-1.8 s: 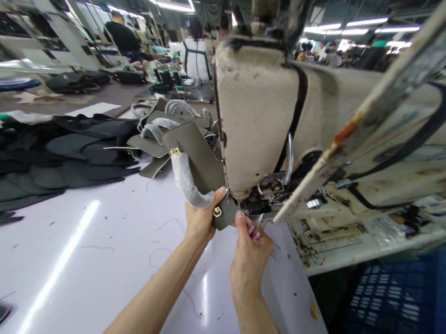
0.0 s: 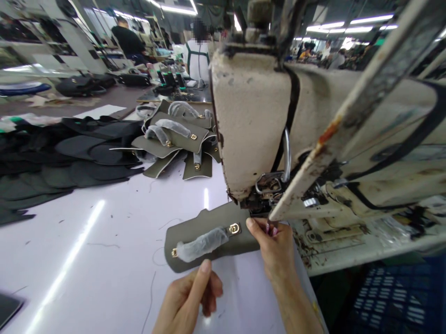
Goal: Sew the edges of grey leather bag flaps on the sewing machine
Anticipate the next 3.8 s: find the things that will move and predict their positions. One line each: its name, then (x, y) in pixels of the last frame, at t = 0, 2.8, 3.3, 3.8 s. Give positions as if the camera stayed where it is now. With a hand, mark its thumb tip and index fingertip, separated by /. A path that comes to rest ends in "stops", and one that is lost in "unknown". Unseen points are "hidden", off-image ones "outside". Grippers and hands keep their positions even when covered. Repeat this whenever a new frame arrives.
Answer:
grey leather bag flap with wrapped handle: (211, 237) hidden (177, 241) (205, 282)
pink thread snips: (270, 228) hidden (255, 225) (260, 227)

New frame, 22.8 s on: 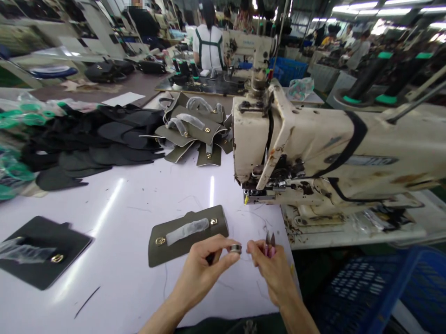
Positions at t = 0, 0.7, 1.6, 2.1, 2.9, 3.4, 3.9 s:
pink thread snips: (270, 246) (267, 248) hidden hidden (264, 225) stops
metal bobbin case: (211, 257) (227, 235) hidden hidden (241, 247) (255, 199) hidden
left hand: (236, 253)/(240, 251) (226, 226)/(231, 222) unknown
right hand: (247, 242)/(248, 255) (241, 248)/(240, 247) unknown

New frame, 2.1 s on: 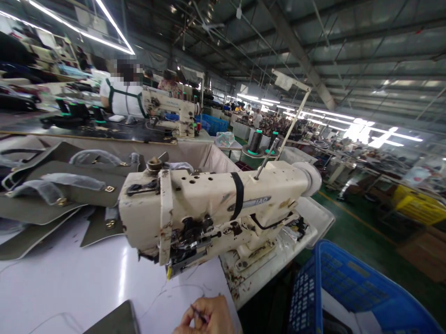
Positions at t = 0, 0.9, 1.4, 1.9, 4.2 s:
metal bobbin case: hidden outside (180, 270) hidden hidden

